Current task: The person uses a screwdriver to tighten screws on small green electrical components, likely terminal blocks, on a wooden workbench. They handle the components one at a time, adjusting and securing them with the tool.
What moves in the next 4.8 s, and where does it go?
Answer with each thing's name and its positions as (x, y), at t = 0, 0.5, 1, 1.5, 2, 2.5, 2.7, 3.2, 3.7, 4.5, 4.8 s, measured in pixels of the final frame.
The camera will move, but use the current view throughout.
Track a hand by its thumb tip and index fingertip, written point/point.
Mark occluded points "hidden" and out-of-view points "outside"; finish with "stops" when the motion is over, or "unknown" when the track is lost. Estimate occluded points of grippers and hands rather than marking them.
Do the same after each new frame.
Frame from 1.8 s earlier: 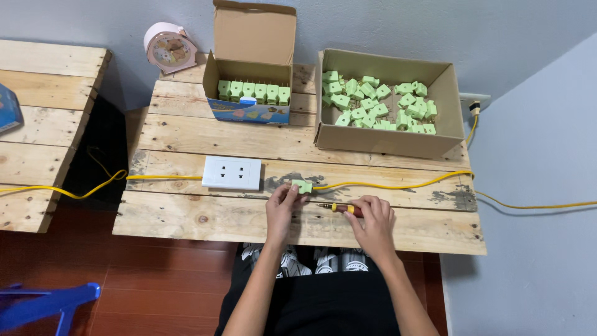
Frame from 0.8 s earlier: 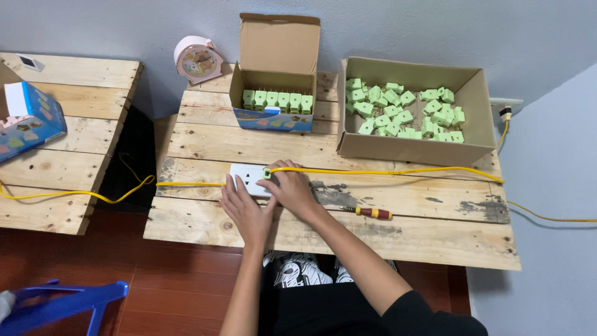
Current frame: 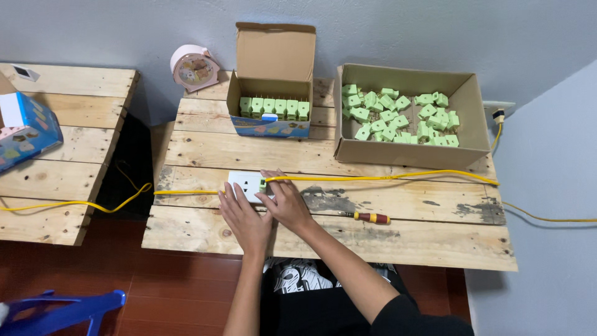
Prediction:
green plug body: (263, 185) (262, 183) (262, 184) (268, 167) (264, 177) (259, 183) (260, 185) (259, 185) (260, 183) (265, 160) (311, 172)
yellow power cable: (384, 177) (382, 176) (380, 178) (387, 172) (381, 179) (379, 183) (383, 180) (385, 182) (383, 182) (380, 169) (415, 176)
right hand: (256, 195)/(261, 174) (256, 191)/(259, 179) (256, 190)/(258, 178) (260, 173)/(267, 162) (258, 186)/(263, 178) (254, 193)/(257, 181) (255, 196)/(259, 177) (254, 196)/(257, 177) (255, 191)/(255, 180) (261, 156)/(256, 147) (312, 176)/(313, 158)

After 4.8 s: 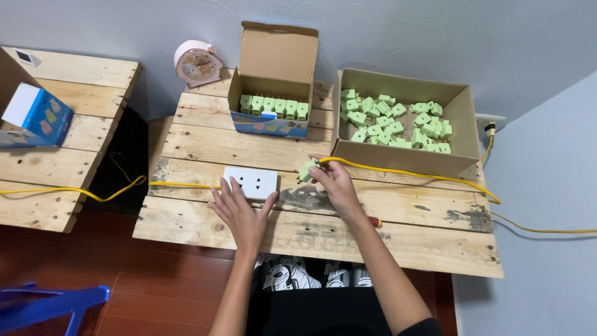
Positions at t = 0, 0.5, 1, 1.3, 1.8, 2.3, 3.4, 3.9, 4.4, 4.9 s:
red and yellow screwdriver: (372, 221) (372, 221) (366, 216) (352, 206) (347, 203) (346, 197) (339, 188) stops
green plug body: (309, 169) (337, 190) (319, 193) (318, 193) (319, 193) (320, 193) (317, 194) (317, 194) stops
yellow power cable: (410, 174) (430, 193) (418, 193) stops
left hand: (276, 195)/(231, 178) (333, 193)/(330, 188) (313, 192)/(310, 188) (314, 193)/(310, 188) (315, 192)/(310, 189) (315, 192)/(310, 189) stops
right hand: (310, 172)/(312, 156) (342, 194)/(347, 184) (355, 223)/(359, 219) (336, 215)/(340, 207) (333, 201)/(337, 195) (338, 195)/(342, 196) (338, 184)/(344, 182) (346, 183)/(338, 178) (338, 182)/(338, 176) (341, 183)/(330, 172)

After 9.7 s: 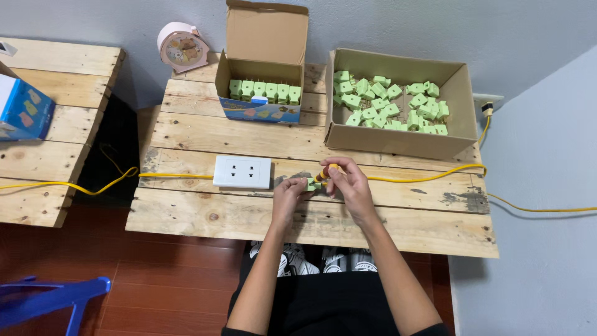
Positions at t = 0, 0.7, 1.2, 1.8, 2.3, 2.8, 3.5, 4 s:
red and yellow screwdriver: (325, 174) (334, 169) (339, 165) (355, 165) (344, 169) stops
left hand: (305, 177)/(304, 181) (314, 179)/(309, 181) (323, 185)/(314, 174) (302, 153)/(310, 148) (307, 173)/(307, 165) (314, 205)/(302, 171) (302, 193)/(302, 187) (303, 189)/(302, 189)
right hand: (332, 168)/(328, 161) (329, 166)/(330, 159) (344, 155)/(341, 151) (363, 168)/(365, 164) (345, 176)/(347, 168) (314, 189)/(314, 177) (326, 197)/(328, 190) (328, 190)/(327, 187)

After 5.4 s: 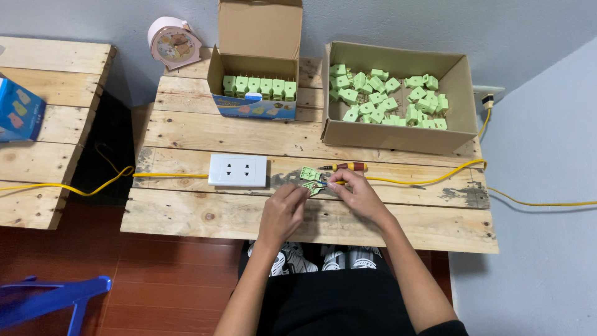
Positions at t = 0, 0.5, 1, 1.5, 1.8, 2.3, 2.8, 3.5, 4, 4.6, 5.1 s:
red and yellow screwdriver: (343, 167) (343, 167) (343, 167) (343, 167) (343, 167) (343, 171) (328, 192) (334, 191) (340, 188) (346, 192) (341, 192)
small metal plug pin: hidden hidden hidden (319, 183) (299, 182) (293, 180) (300, 182) (302, 182) (307, 185) (313, 190) (311, 191)
left hand: (308, 195)/(309, 193) (310, 190)/(313, 188) (316, 194)/(320, 192) (319, 189)/(323, 186) (298, 190)/(297, 180) (291, 188)/(288, 177) (296, 188)/(297, 181) (298, 188)/(298, 181) (306, 191)/(305, 185) (315, 197)/(313, 187) (311, 199)/(310, 187)
right hand: (328, 188)/(327, 186) (325, 189)/(325, 186) (330, 187)/(327, 186) (326, 182)/(324, 180) (338, 153)/(340, 150) (342, 175)/(343, 172) (326, 196)/(323, 189) (331, 194)/(328, 188) (338, 192)/(335, 187) (354, 193)/(355, 183) (351, 192)/(351, 187)

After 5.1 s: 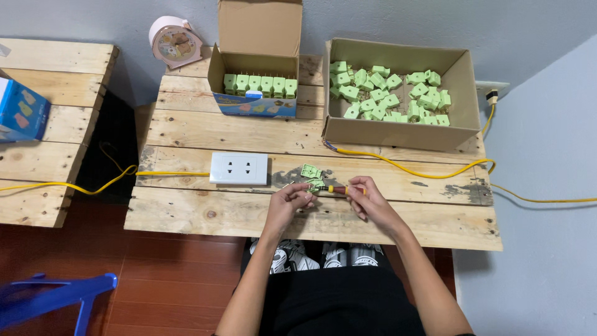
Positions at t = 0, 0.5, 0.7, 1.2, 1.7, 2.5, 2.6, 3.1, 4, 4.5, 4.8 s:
red and yellow screwdriver: (340, 189) (341, 189) (341, 188) (340, 190) (339, 190) (340, 187) (340, 186) (343, 186) (360, 185) (351, 187) (333, 199)
left hand: (311, 196)/(310, 184) (312, 197)/(310, 187) (312, 196)/(310, 187) (313, 197)/(310, 188) (312, 199)/(309, 188) (313, 198)/(310, 187) (313, 197)/(310, 187) (304, 196)/(305, 187) (298, 191)/(303, 189) (288, 188)/(283, 191) (298, 193)/(296, 184)
right hand: (351, 189)/(351, 184) (352, 189)/(351, 191) (348, 196)/(352, 181) (352, 185)/(351, 197) (352, 186)/(349, 194) (349, 188)/(348, 184) (347, 190)/(346, 184) (351, 186)/(349, 183) (369, 185)/(368, 184) (356, 195)/(354, 186) (337, 206)/(335, 196)

